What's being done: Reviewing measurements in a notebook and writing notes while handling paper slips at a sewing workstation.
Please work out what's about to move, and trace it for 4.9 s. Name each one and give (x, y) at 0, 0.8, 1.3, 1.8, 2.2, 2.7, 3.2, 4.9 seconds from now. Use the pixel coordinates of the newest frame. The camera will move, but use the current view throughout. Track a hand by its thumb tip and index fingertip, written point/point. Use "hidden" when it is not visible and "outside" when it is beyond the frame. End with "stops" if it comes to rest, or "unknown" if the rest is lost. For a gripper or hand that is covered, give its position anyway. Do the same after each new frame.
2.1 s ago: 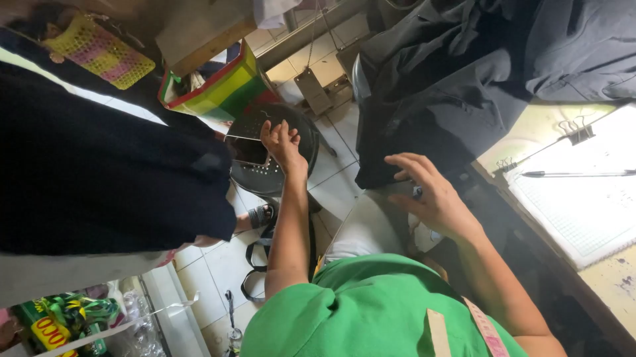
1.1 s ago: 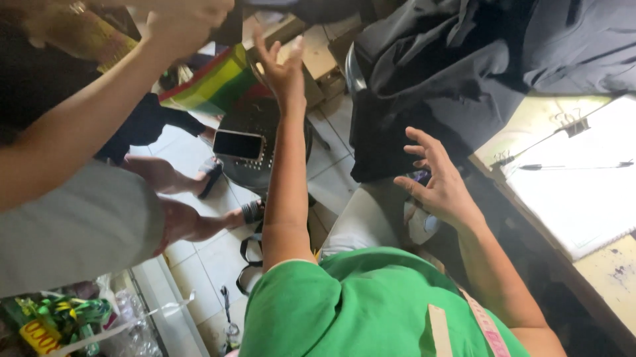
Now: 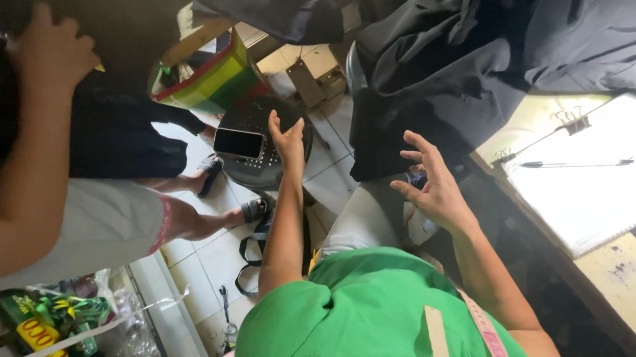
left hand: (302, 119)/(273, 111) (321, 129)/(297, 116) (328, 128)/(306, 114) (327, 127)/(305, 114) (332, 129)/(318, 117) (388, 205)/(382, 188) (384, 204)/(378, 183) unknown
right hand: (389, 187)/(409, 133) (408, 175)/(430, 124) (422, 161)/(458, 112) (422, 160)/(458, 113) (429, 159)/(462, 115) (458, 148)/(478, 111) (455, 146)/(476, 109) (520, 167)/(554, 145)

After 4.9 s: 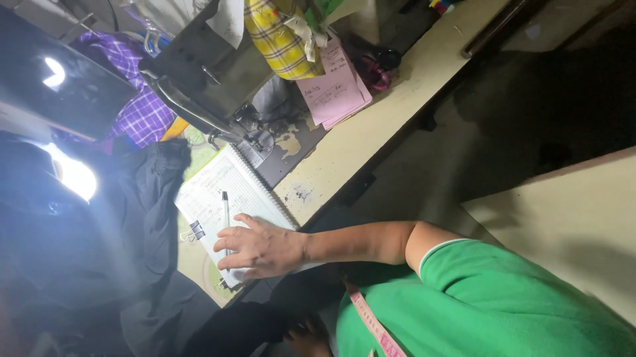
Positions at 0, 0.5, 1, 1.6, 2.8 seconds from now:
right hand: (244, 270)/(218, 266) (236, 273)/(222, 258) (234, 278)/(216, 262) (243, 253)/(234, 240) (269, 232)/(248, 213)

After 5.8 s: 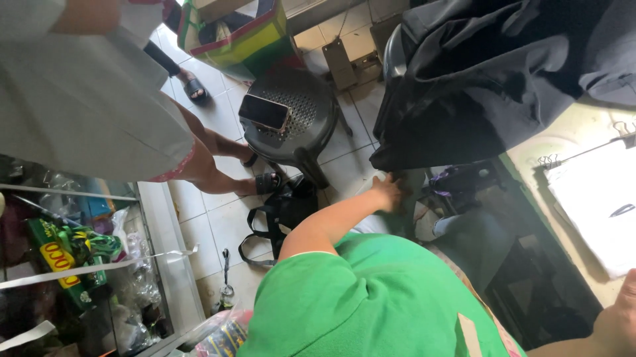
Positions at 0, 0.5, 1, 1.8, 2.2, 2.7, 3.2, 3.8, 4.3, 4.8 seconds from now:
left hand: (395, 208)/(402, 193) (424, 230)/(422, 225) (423, 221)/(417, 211) (417, 236)/(420, 225) (419, 198)/(419, 187) (418, 195)/(415, 193) (420, 200)/(418, 194) (404, 206)/(411, 198) (412, 201)/(415, 192) (413, 203)/(414, 194)

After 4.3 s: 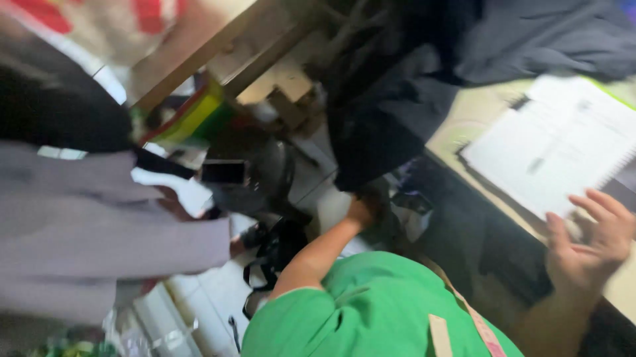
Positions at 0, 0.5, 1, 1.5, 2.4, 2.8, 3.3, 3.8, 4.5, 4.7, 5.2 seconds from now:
clear ballpoint pen with black cap: (559, 136) (559, 136) (559, 136) (559, 136) (486, 84) (490, 90) (489, 90) (493, 91) (482, 94) (481, 94) (485, 99)
left hand: (380, 208)/(380, 199) (379, 210)/(379, 201) (407, 232)/(407, 230) (551, 150)/(535, 134) (504, 107)/(504, 98) (508, 109)/(508, 104) (504, 105)/(505, 104) (509, 101)/(514, 100) (506, 108)/(504, 101) stops
right hand: (552, 210)/(574, 200) (544, 203)/(562, 193) (546, 218)/(568, 206) (526, 208)/(548, 192) (522, 206)/(543, 187) (521, 208)/(541, 188) (522, 207)/(541, 187) (522, 205)/(543, 188) (512, 209)/(546, 183) (516, 208)/(544, 185) (518, 207)/(545, 186)

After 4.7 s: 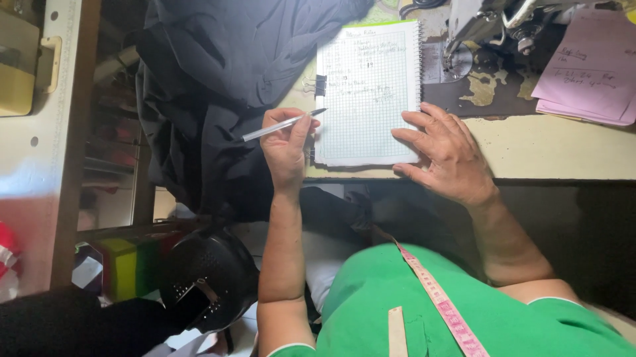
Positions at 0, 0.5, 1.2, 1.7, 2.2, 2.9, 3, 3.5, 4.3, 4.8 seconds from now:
clear ballpoint pen with black cap: (280, 126) (288, 125) (288, 125) (317, 74) (337, 57) (336, 70) (337, 69) (342, 69) stops
left hand: (308, 114)/(302, 113) (310, 114)/(306, 107) (314, 114)/(309, 107) (351, 75)/(351, 77) (360, 60)/(357, 62) (351, 71)/(349, 76) (352, 71)/(350, 75) (355, 70)/(352, 75) stops

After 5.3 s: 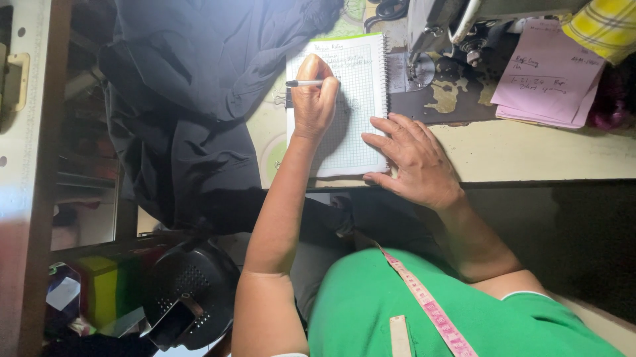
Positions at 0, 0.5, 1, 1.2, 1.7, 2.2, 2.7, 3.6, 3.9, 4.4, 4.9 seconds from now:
clear ballpoint pen with black cap: (312, 83) (312, 84) (313, 83) (314, 84) (316, 83) (318, 83) (320, 84) (320, 86) (320, 80) (331, 70) (332, 65)
left hand: (326, 81)/(326, 85) (329, 81)/(327, 86) (328, 83)/(327, 86) (331, 80)/(329, 85) (334, 80)/(331, 86) (335, 81)/(334, 85) (337, 83)/(335, 87) (340, 81)/(338, 85) (341, 81)/(339, 82) (344, 69)/(349, 64) (357, 67)/(352, 67)

